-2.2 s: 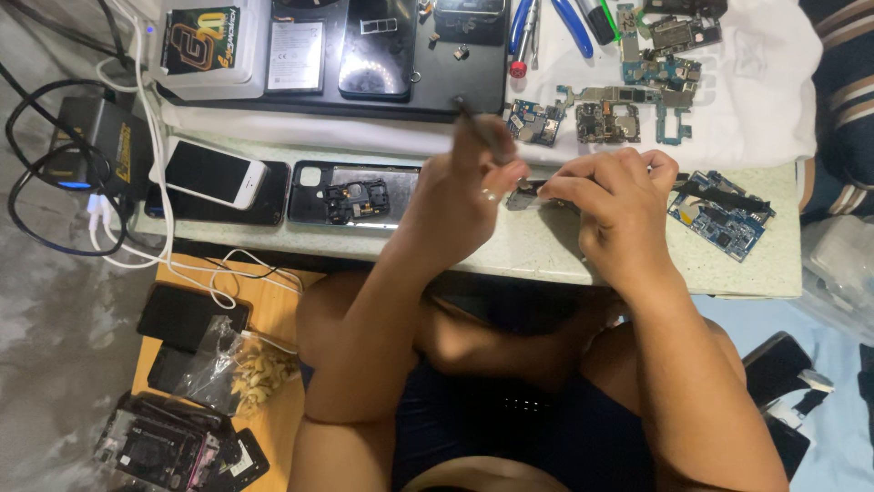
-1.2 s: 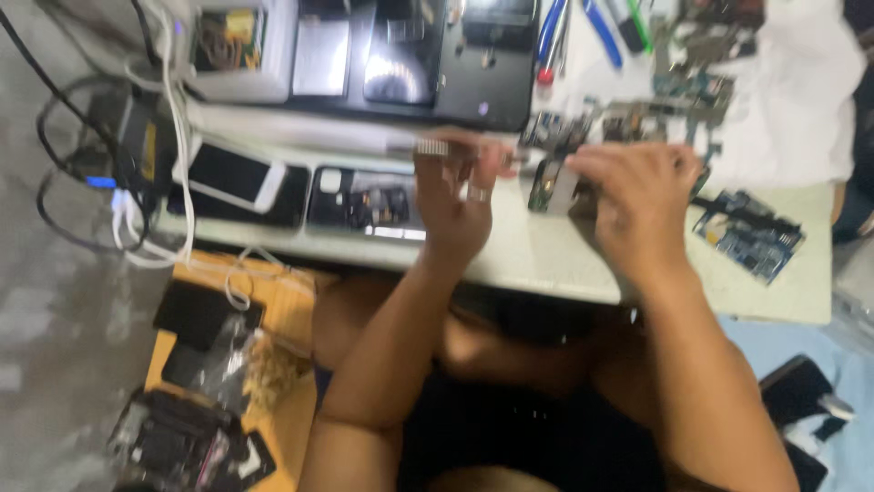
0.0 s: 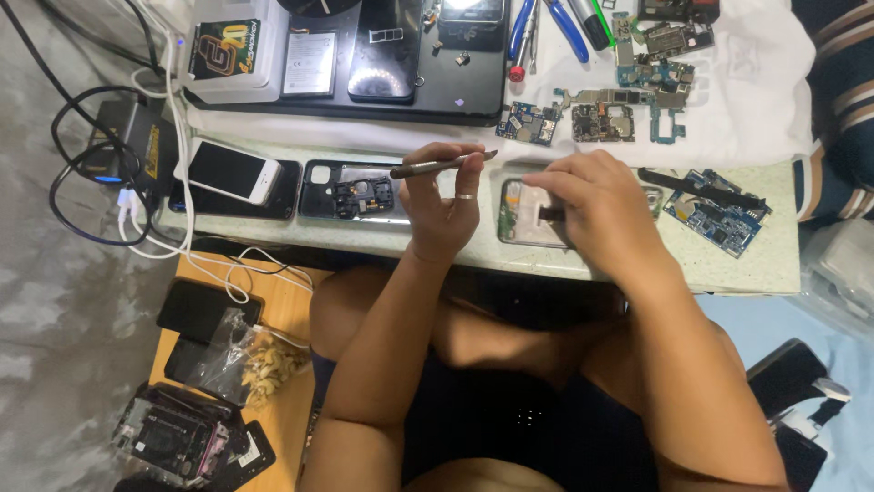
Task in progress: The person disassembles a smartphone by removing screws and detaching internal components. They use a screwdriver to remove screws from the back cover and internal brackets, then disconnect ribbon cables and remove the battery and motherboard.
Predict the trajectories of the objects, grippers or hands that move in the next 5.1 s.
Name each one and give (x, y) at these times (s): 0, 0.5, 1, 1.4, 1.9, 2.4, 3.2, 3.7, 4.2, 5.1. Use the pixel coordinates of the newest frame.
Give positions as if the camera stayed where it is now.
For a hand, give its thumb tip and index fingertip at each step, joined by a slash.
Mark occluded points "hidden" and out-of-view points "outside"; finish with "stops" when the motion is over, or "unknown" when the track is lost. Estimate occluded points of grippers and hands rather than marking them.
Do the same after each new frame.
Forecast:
metal precision craft knife: (442, 164) (437, 167) (436, 163) (437, 161) (436, 167) (445, 172) outside (548, 13) (547, 43) (547, 43)
left hand: (478, 157)/(454, 148) (472, 159)/(451, 150) (473, 156)/(448, 146) (474, 158)/(451, 146) (476, 172)/(452, 157) (480, 182)/(456, 170) (550, 27)/(545, 24) (569, 17)/(567, 10) (474, 205)/(469, 197) (432, 217)/(443, 191)
right hand: (564, 195)/(530, 179) (571, 205)/(558, 188) (519, 240)/(496, 225) (519, 247)/(505, 236) (516, 248)/(509, 227) (519, 248)/(509, 233) (524, 246)/(509, 233) (527, 241)/(511, 226) (514, 247)/(511, 232) (514, 249)/(511, 230)

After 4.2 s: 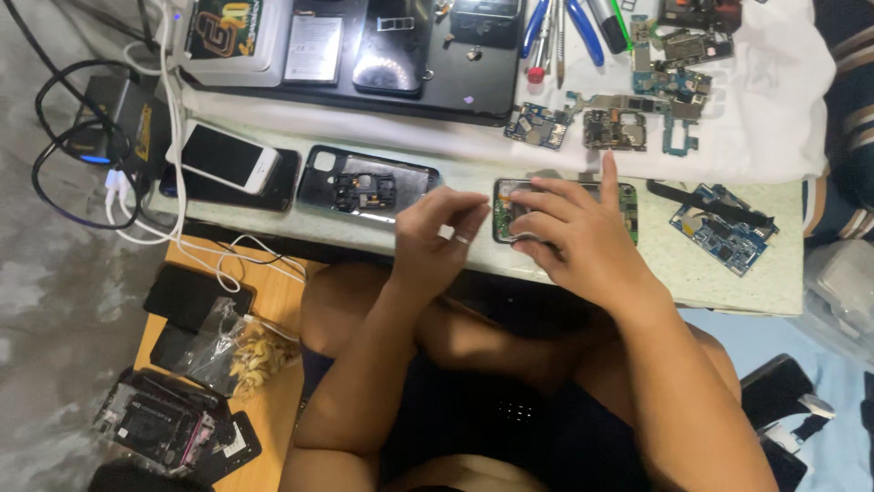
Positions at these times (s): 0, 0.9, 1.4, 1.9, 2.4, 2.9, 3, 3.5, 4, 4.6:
opened black smartphone: (565, 213) (566, 213) (573, 215) (579, 211) (607, 180) (628, 176) (630, 177) (631, 179) (631, 186) (629, 190)
left hand: (484, 205)/(480, 196) (438, 214)/(452, 188) (523, 257)/(549, 165) (526, 251)/(548, 173) (539, 241)/(504, 144) (562, 245)/(539, 154) (561, 243)/(540, 155) (562, 239)/(536, 153) (566, 262)/(558, 168) (553, 244)/(552, 169)
right hand: (521, 250)/(520, 234) (521, 252)/(519, 233) (589, 253)/(589, 188) (645, 206)/(680, 169) (681, 253)/(687, 264) (630, 187)/(709, 115) (640, 190)/(713, 112) (638, 195)/(726, 124) (632, 205)/(715, 144) (647, 190)/(715, 138)

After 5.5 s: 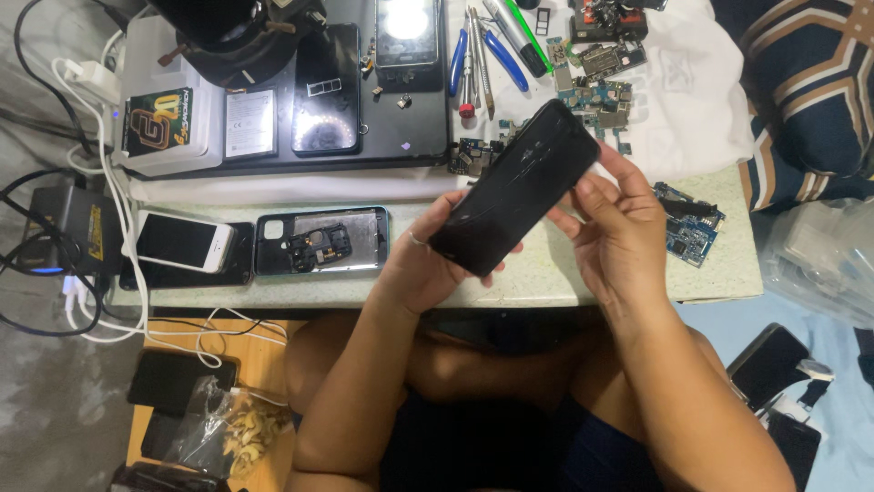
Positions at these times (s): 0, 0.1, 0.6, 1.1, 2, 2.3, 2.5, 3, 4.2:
opened black smartphone: (515, 187) (519, 176) (532, 177) (534, 178) (539, 182) (547, 189) (566, 211) (682, 154) (660, 157)
left hand: (439, 203)/(487, 197) (458, 221)/(477, 190) (510, 255)/(475, 194) (512, 258)/(473, 193) (517, 262)/(476, 192) (526, 266)/(476, 196) (523, 278)/(482, 197) (457, 128)/(450, 126) (528, 76)/(515, 80)
right hand: (583, 182)/(588, 144) (574, 185)/(570, 146) (532, 226)/(559, 143) (536, 229)/(573, 134) (542, 224)/(556, 146) (540, 231)/(557, 141) (571, 245)/(556, 136) (748, 154)/(704, 127) (710, 151)/(675, 132)

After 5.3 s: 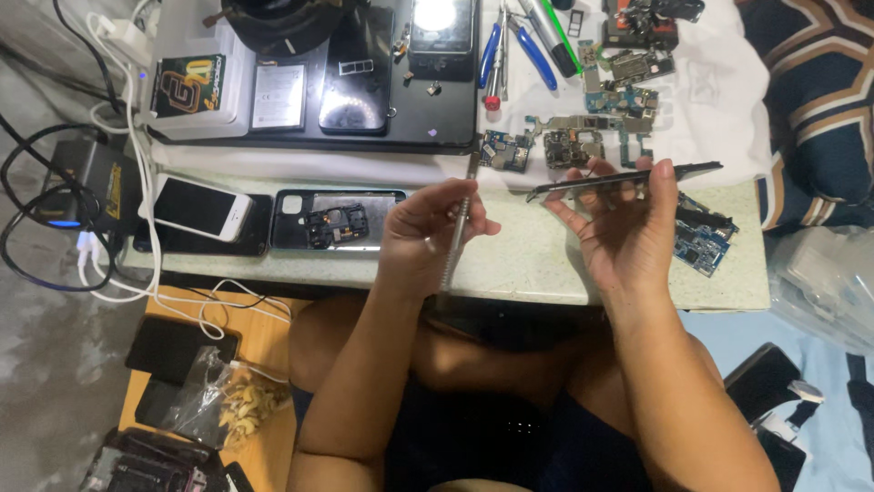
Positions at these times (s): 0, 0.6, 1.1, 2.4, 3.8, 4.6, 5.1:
metal precision craft knife: (460, 225) (480, 291) (485, 307) (517, 308) (433, 232) (404, 227) (403, 225)
opened black smartphone: (623, 179) (624, 217) (622, 221) (605, 219) (575, 193) (532, 222) (534, 222)
left hand: (464, 226)/(469, 188) (529, 276)/(530, 271) (530, 291)/(535, 292) (553, 283)/(547, 277) (432, 228)/(430, 222) (453, 225)/(437, 213) (452, 226)/(428, 214)
right hand: (668, 167)/(636, 164) (677, 211)/(613, 138) (662, 227)/(607, 145) (677, 200)/(584, 167) (543, 233)/(612, 140) (518, 249)/(507, 205) (520, 251)/(504, 210)

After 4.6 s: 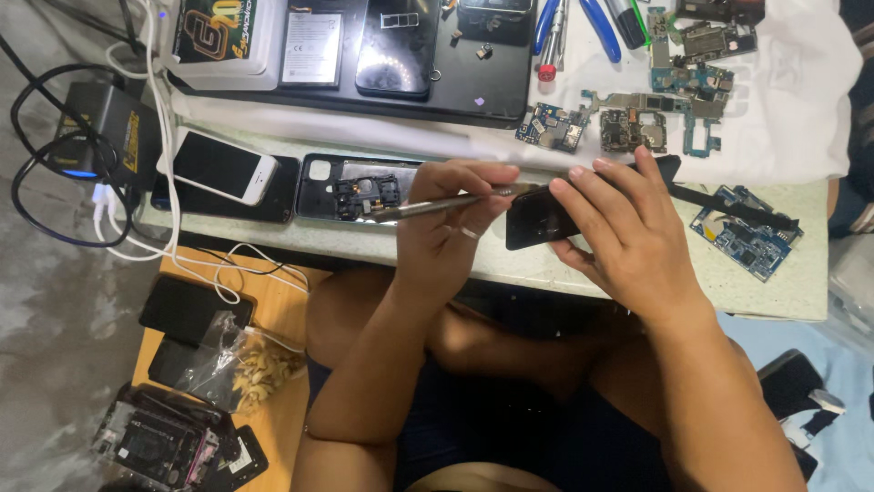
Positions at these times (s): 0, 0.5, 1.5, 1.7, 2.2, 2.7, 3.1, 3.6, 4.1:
metal precision craft knife: (448, 204) (445, 200) (445, 182) (440, 182) (461, 236) (462, 197) (505, 238) (545, 225) (525, 219)
opened black smartphone: (580, 205) (582, 205) (582, 211) (581, 210) (598, 202) (599, 206) (624, 205) (647, 182) (662, 168)
left hand: (497, 203)/(479, 188) (495, 203)/(468, 188) (481, 183)/(460, 171) (478, 182)/(456, 170) (515, 228)/(492, 221) (501, 200)/(478, 189) (573, 230)/(553, 219) (617, 217)/(618, 214) (615, 201)/(607, 172)
right hand: (558, 232)/(556, 184) (559, 235)/(552, 189) (556, 240)/(569, 190) (558, 242)/(572, 184) (568, 227)/(615, 162) (571, 240)/(586, 178) (584, 235)/(617, 171) (589, 213)/(682, 150) (597, 193)/(696, 138)

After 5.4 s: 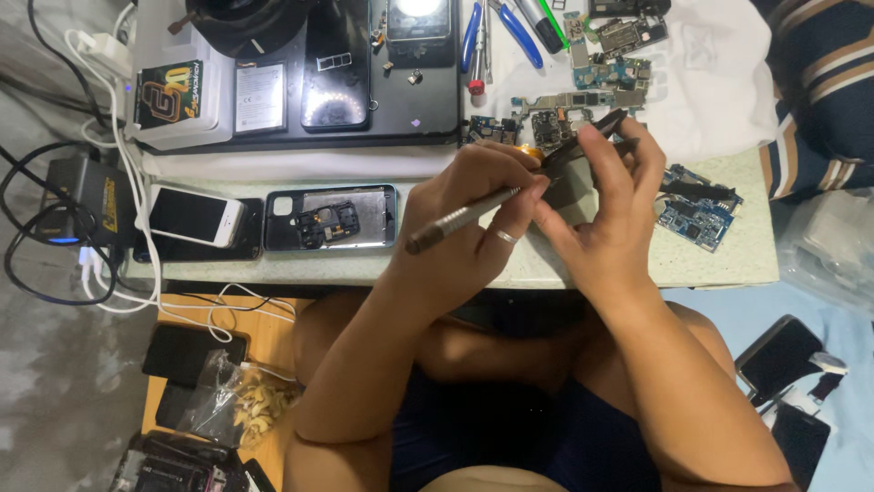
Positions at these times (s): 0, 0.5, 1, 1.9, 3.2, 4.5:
metal precision craft knife: (472, 212) (456, 164) (439, 154) (435, 181) (455, 225) (451, 219)
opened black smartphone: (576, 169) (574, 164) (570, 169) (557, 163) (558, 170) (566, 175)
left hand: (540, 189)/(522, 177) (529, 171)/(510, 161) (497, 159)/(477, 152) (487, 183)/(472, 175) (498, 208)/(488, 205) (492, 211)/(479, 205)
right hand: (533, 192)/(592, 137) (525, 200)/(595, 128) (522, 201)/(590, 131) (546, 190)/(580, 140) (526, 191)/(579, 137) (572, 196)/(572, 174)

